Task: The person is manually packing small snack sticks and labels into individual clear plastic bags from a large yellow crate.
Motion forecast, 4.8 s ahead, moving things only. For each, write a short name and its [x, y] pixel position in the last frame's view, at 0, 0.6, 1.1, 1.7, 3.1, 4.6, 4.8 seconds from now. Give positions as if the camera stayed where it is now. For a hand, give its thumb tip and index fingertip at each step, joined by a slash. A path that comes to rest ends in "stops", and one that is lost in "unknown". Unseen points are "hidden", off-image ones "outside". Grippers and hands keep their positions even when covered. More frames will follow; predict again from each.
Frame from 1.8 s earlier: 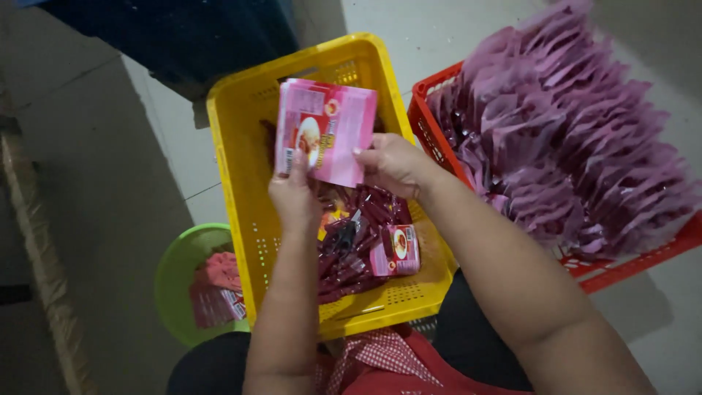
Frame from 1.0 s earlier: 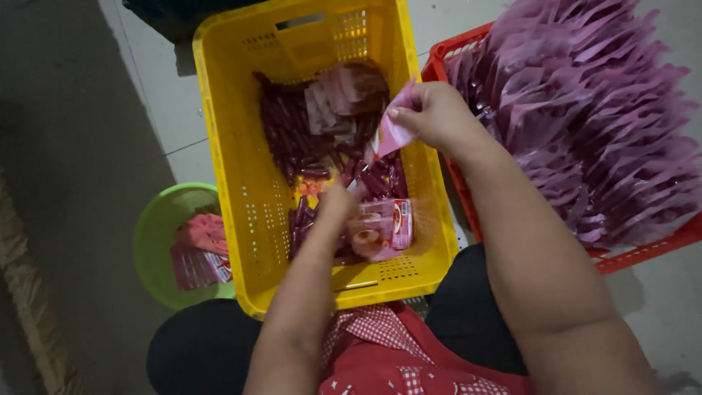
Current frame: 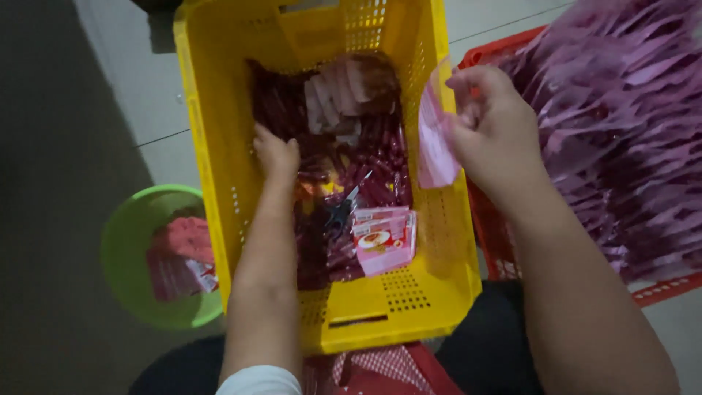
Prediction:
pink printed plastic bag: [438, 129] [437, 126] [425, 127] [402, 173] [331, 223] [348, 198] [358, 181]
bunch of dark red sticks: hidden hidden hidden [284, 214] [308, 272] [344, 208] [353, 197]
left hand: [293, 141]/[251, 123] [299, 130]/[263, 91] [301, 144]/[280, 130] [274, 236]/[283, 146] [311, 253]/[316, 220] [344, 229]/[336, 192] [316, 225]/[320, 201]
right hand: [458, 124]/[450, 87] [446, 106]/[446, 92] [443, 108]/[433, 85] [419, 167]/[402, 130] [342, 194]/[325, 180] [349, 184]/[344, 189] [366, 175]/[346, 172]

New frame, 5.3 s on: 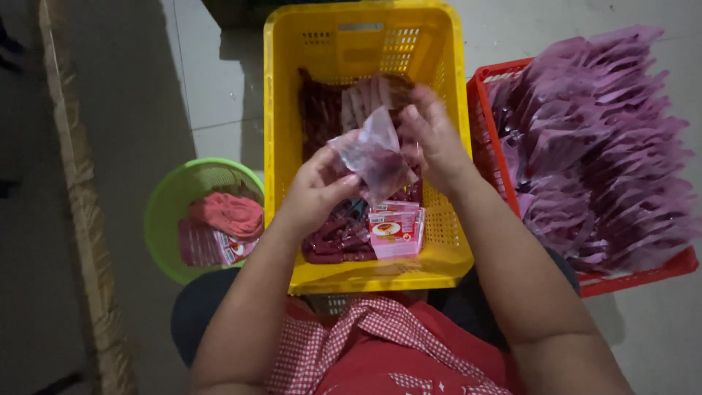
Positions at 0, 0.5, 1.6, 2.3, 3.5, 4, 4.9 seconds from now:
pink printed plastic bag: [375, 156] [364, 150] [376, 165] [365, 175] [399, 120] [439, 104] [400, 91]
bunch of dark red sticks: [382, 168] [358, 162] [365, 171] [357, 179] [386, 127] [416, 114] [395, 97]
left hand: [360, 178]/[355, 135] [336, 177]/[335, 144] [327, 181]/[335, 147] [342, 176]/[340, 179] [303, 145]/[297, 116] [398, 67]/[390, 77] [375, 87]/[366, 87]
right hand: [403, 105]/[410, 87] [366, 160]/[360, 151] [401, 166]/[352, 138] [362, 179]/[350, 148] [415, 108]/[393, 97] [447, 82]/[411, 77] [536, 56]/[533, 46]

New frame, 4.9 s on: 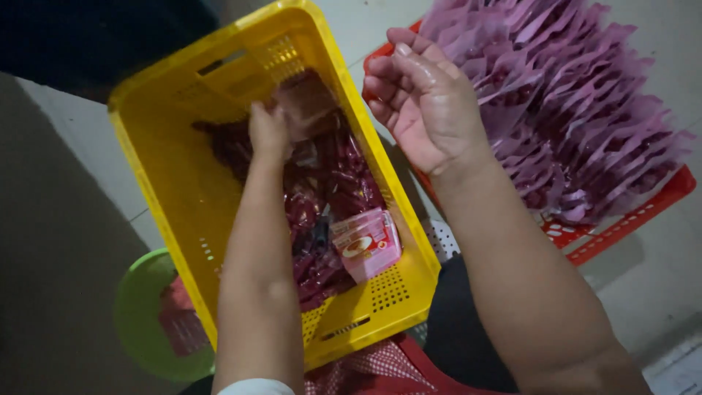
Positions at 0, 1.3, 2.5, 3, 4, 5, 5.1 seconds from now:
pink printed plastic bag: hidden [342, 251] [293, 152] [326, 137] [334, 154] [311, 168] [302, 172]
left hand: [278, 108]/[271, 111] [335, 228]/[336, 232] [257, 132]/[220, 113] [282, 134]/[269, 119] [288, 192]/[274, 195] [311, 242]/[304, 198] [317, 238]/[313, 204]
right hand: [397, 54]/[393, 37] [344, 111]/[341, 93] [304, 134]/[312, 131] [350, 105]/[369, 115] [342, 121]/[335, 109] [320, 148]/[295, 131] [310, 156]/[283, 139]

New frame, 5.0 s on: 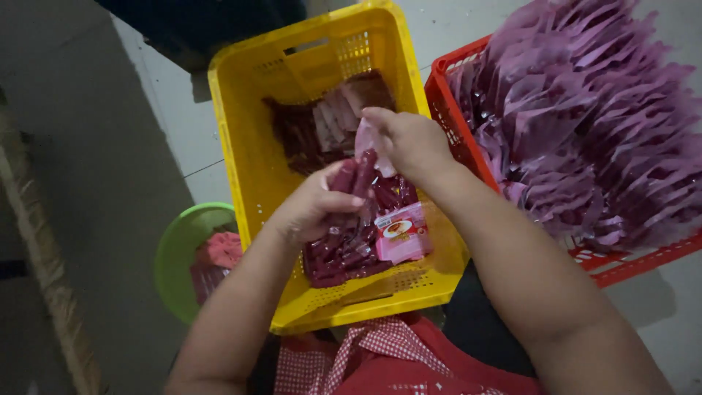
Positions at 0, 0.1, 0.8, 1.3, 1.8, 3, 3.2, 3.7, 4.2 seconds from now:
pink printed plastic bag: [373, 146] [365, 148] [352, 169] [363, 155] [374, 141] [323, 218] [300, 208] [298, 213] [305, 214]
bunch of dark red sticks: [354, 184] [359, 187] [346, 185] [362, 161] [375, 147] [335, 223] [311, 214] [306, 218] [319, 220]
single dark red stick: hidden hidden hidden hidden hidden [278, 217] [261, 216] [261, 226] [260, 235]
left hand: [364, 206]/[363, 169] [369, 205]/[369, 176] [349, 177]/[344, 166] [328, 145]/[324, 128] [324, 193]/[317, 190] [297, 213]/[300, 195] [292, 227]/[279, 198] [310, 256]/[306, 214] [282, 253]/[279, 218]
right hand: [385, 129]/[366, 112] [375, 135]/[355, 116] [352, 150]/[340, 140] [370, 134]/[359, 128] [387, 115]/[372, 113] [355, 152]/[328, 166] [324, 178]/[310, 180] [324, 187]/[317, 183] [326, 185]/[312, 176]

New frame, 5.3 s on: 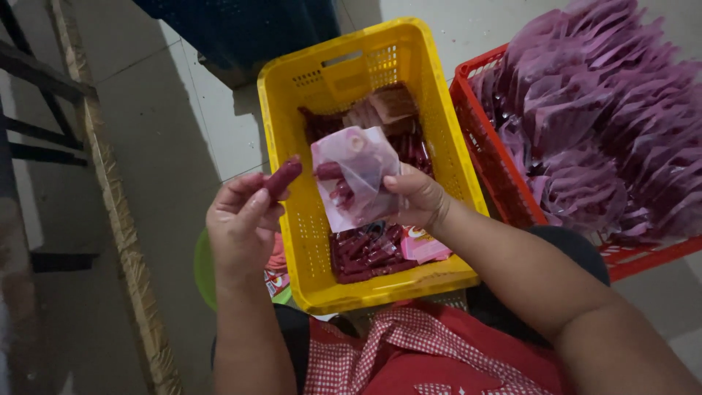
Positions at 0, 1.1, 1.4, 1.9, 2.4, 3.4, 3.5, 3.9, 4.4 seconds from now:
pink printed plastic bag: [356, 177] [345, 190] [352, 172] [349, 179] [356, 164] [398, 95] stops
bunch of dark red sticks: [356, 187] [350, 197] [358, 180] [354, 184] [357, 169] hidden hidden hidden hidden
single dark red stick: [281, 179] [313, 181] hidden hidden hidden hidden hidden hidden hidden
pink printed plastic bag: hidden hidden hidden hidden hidden [433, 232] [430, 229] [396, 99] [399, 100]
left hand: [268, 196]/[261, 181] [317, 189]/[310, 177] [312, 171]/[300, 158] [326, 153]/[329, 165] [350, 143]/[346, 155] [431, 225]/[423, 210] [427, 219]/[422, 213] [364, 103]/[363, 106] [366, 96]/[353, 92]
right hand: [380, 183]/[346, 156] [355, 178]/[346, 176] [358, 160]/[350, 160] [422, 88]/[389, 98] [480, 46]/[486, 32] [457, 60]/[458, 59] [456, 60]/[455, 60] [430, 82]/[433, 64] [413, 85]/[412, 89]

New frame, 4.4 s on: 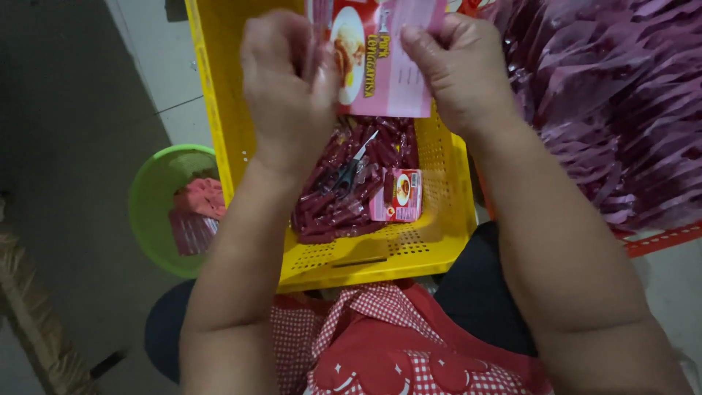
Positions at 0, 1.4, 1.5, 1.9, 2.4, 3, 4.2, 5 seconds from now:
pink printed plastic bag: [378, 55] [415, 57] [415, 58] [409, 73] [411, 74] [412, 75] [411, 61] [359, 158]
bunch of dark red sticks: hidden hidden hidden hidden [302, 122] [324, 130] [318, 122] [342, 179]
left hand: [329, 46]/[309, 38] [337, 151]/[316, 124] [341, 151]/[318, 123] [333, 140]/[323, 131] [314, 123]/[293, 113] [327, 143]/[324, 127] [330, 136]/[325, 122] [357, 212]/[358, 173]
right hand: [400, 32]/[398, 37] [454, 25]/[442, 12] [452, 27]/[439, 10] [446, 34]/[429, 31] [449, 41]/[429, 33] [447, 44]/[429, 35] [431, 29]/[430, 8] [365, 137]/[356, 120]

